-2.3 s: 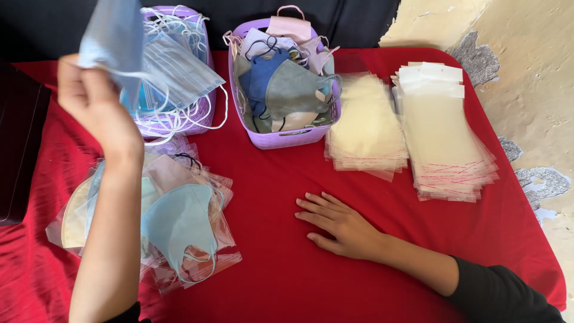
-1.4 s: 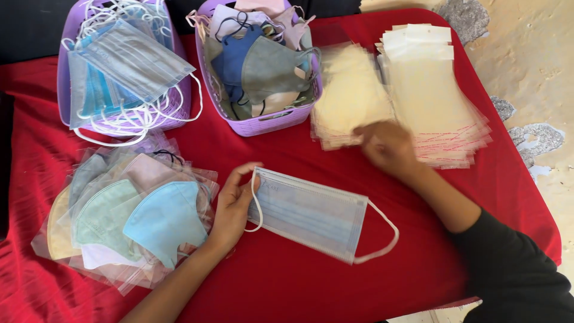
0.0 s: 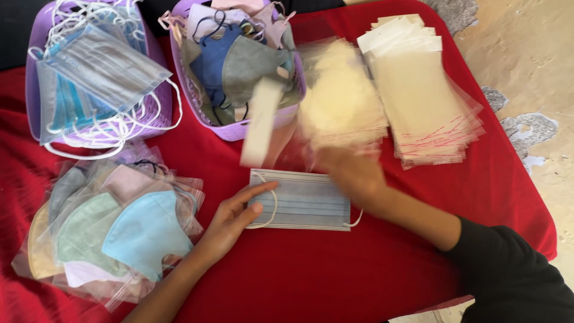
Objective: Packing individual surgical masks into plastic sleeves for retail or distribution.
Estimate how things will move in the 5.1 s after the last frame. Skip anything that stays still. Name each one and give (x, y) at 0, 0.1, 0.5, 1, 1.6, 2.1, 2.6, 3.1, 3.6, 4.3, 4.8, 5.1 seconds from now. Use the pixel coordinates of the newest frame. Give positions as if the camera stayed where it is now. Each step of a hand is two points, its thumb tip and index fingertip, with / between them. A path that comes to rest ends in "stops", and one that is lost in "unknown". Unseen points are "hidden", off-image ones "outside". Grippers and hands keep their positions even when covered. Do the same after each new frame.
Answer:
light blue surgical mask: (300, 200) (296, 200) (291, 202) (290, 202) (312, 150) (312, 186) (297, 184) (289, 182) (295, 177) (280, 186) (253, 181) (241, 177)
clear plastic sleeve with white header: (285, 135) (284, 183) (262, 182) (252, 182) (200, 162) (211, 169) (224, 168) (226, 167) (224, 168) (246, 176) (238, 177) (229, 175)
left hand: (262, 203)/(275, 184) (276, 224)/(277, 193) (254, 196)/(265, 191) (273, 206)/(276, 197) (206, 178)/(216, 173) (224, 178)/(232, 178) (242, 188)/(245, 168) (257, 194)/(255, 168) (256, 196)/(247, 161) (253, 197)/(253, 167) (245, 192)/(254, 177) (227, 191)/(245, 182)
right hand: (335, 159)/(324, 154) (312, 206)/(296, 201) (327, 166)/(330, 131) (308, 170)/(298, 170) (343, 141)/(341, 131) (324, 162)/(316, 153) (316, 165)/(310, 153) (312, 173)/(309, 162) (321, 161)/(317, 151) (307, 178)/(304, 168) (306, 179)/(304, 165) (306, 182)/(305, 155)

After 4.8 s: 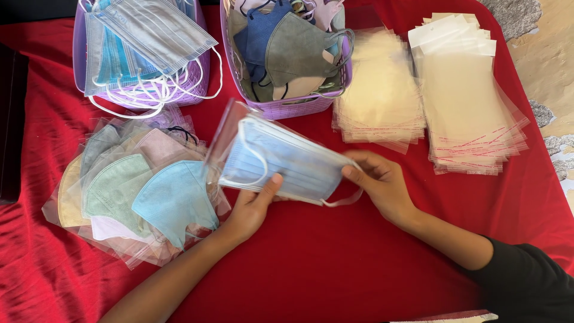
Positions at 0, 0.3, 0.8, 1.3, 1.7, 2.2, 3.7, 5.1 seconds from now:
light blue surgical mask: (285, 164) (275, 157) (283, 181) (280, 192) (285, 181) (286, 163) (190, 183) (175, 184)
clear plastic sleeve with white header: (271, 158) (264, 154) (274, 177) (267, 189) (261, 177) (264, 158) (174, 185) (167, 186)
pale whitish-blue surgical mask: (154, 29) (154, 29) (154, 29) (154, 29) (154, 29) (154, 29) (154, 29) (133, 33)
left hand: (276, 174)/(285, 161) (261, 170)/(278, 163) (315, 210)/(318, 188) (320, 207)/(324, 185) (300, 204)/(309, 186) (290, 184)/(294, 169) (215, 214)/(212, 196) (123, 44)/(116, 42)
right hand: (341, 169)/(339, 156) (340, 172)/(341, 145) (330, 192)/(325, 181) (329, 191)/(328, 178) (334, 186)/(331, 175) (333, 177)/(333, 166) (311, 236)/(293, 219) (316, 229)/(297, 213)

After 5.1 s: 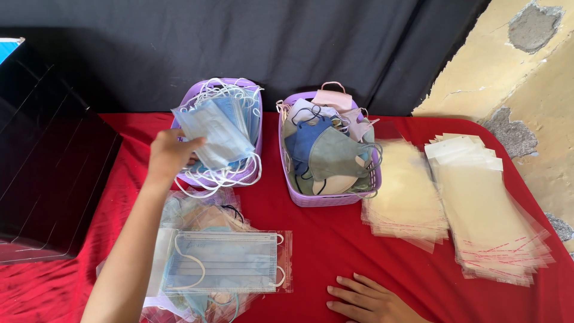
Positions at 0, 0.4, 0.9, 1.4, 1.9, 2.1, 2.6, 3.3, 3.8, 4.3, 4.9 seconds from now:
pale whitish-blue surgical mask: (213, 134) (218, 129) (337, 277) (344, 280) (349, 275) (354, 275) (347, 281) (338, 270) (335, 262) (336, 301) (347, 299)
clear plastic sleeve with white header: hidden hidden hidden hidden (460, 184) (364, 240) (312, 300) (341, 241) (307, 226) (311, 245) (278, 233)
left hand: (205, 141)/(198, 137) (198, 139)/(195, 121) (324, 284)/(316, 252) (324, 285)/(336, 269) (334, 295)/(339, 267) (345, 309)/(343, 267) (328, 290)/(339, 277) (318, 262)/(316, 247) (284, 242)/(284, 240) (328, 279)/(334, 249) (301, 250)/(300, 237)
right hand: outside/(328, 305) outside/(325, 304) (369, 278)/(362, 267) (476, 199)/(479, 191) (460, 201)/(454, 199) (382, 268)/(378, 258) (387, 258)/(390, 223) (364, 259)/(367, 235) (389, 239)/(365, 241) (362, 281)/(357, 276) (372, 278)/(365, 236)

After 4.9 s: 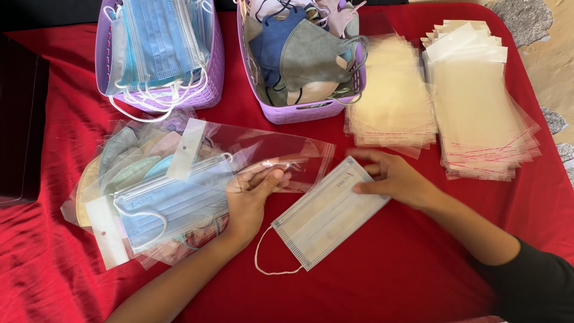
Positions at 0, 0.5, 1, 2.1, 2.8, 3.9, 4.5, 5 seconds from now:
pale whitish-blue surgical mask: (330, 214) (378, 163) (361, 150) (326, 159) (321, 170) (308, 172) (312, 175) (316, 160)
clear plastic sleeve with white header: (253, 157) (247, 156) (240, 154) (231, 140) (245, 159) (284, 164) (299, 173) (299, 152)
left hand: (280, 172)/(277, 159) (273, 171)/(275, 156) (286, 178)/(281, 146) (291, 177)/(294, 167) (317, 216)/(318, 183) (314, 211)/(318, 185) (314, 197)/(325, 181) (315, 215)/(333, 203)
right hand: (355, 192)/(349, 152) (414, 145)/(404, 133) (402, 139)/(400, 127) (359, 162)/(360, 156) (351, 172)/(347, 167) (344, 184)/(343, 168) (348, 182)/(345, 171) (359, 168)/(351, 158)

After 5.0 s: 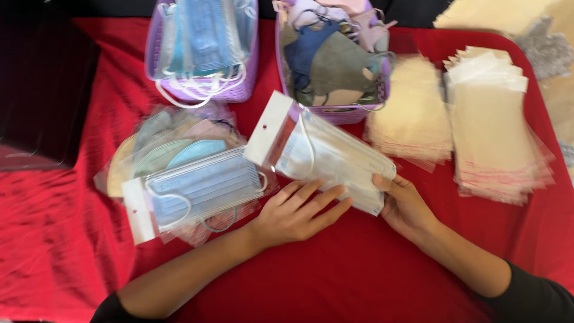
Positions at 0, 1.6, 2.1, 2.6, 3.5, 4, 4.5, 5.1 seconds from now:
pale whitish-blue surgical mask: (334, 163) (209, 204) stops
clear plastic sleeve with white header: (318, 154) (200, 207) stops
blue surgical mask: (208, 32) (208, 32) (217, 36) (213, 25) (339, 193) (338, 184) (342, 196) (335, 190)
left hand: (333, 209)/(351, 200) (208, 84)/(213, 71) (246, 30)/(212, 29) (205, 29)/(204, 23) (333, 221)/(345, 216) (300, 193)/(301, 164) (316, 200)/(306, 174) (301, 186)/(292, 151)

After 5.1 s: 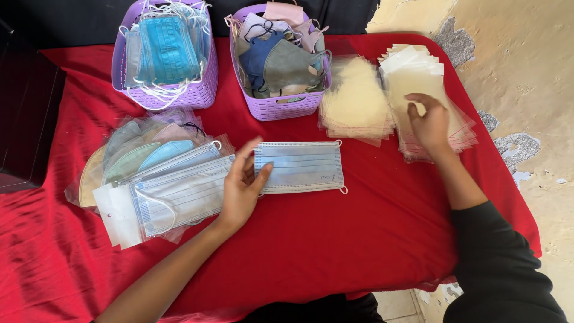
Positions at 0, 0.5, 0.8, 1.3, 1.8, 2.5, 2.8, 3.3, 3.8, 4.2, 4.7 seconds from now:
blue surgical mask: (299, 167) (304, 164) (321, 159) (296, 159) (300, 157) (320, 136) (316, 143) (334, 121) (318, 156) (313, 148) (318, 141)
clear plastic sleeve with white header: (425, 103) (369, 96) (311, 174) (279, 150) (266, 132) (246, 136) (236, 143) (228, 128) (236, 132) (240, 136) (243, 136)
left hand: (268, 167)/(256, 136) (273, 167)/(278, 147) (304, 201)/(298, 163) (255, 150)/(267, 147) (287, 170)/(287, 154) (237, 143)/(251, 138) (268, 157)/(245, 133) (234, 141)/(234, 128) (247, 142)/(247, 131) (271, 157)/(264, 130) (260, 152)/(263, 134)
right hand: (410, 105)/(405, 98) (382, 110)/(378, 111) (313, 192)/(306, 189) (346, 138)/(346, 115) (335, 149)/(335, 142) (344, 135)/(347, 129) (340, 140)/(342, 131) (363, 120)/(360, 114) (342, 147)/(338, 138) (342, 144)/(338, 137) (349, 134)/(351, 125)

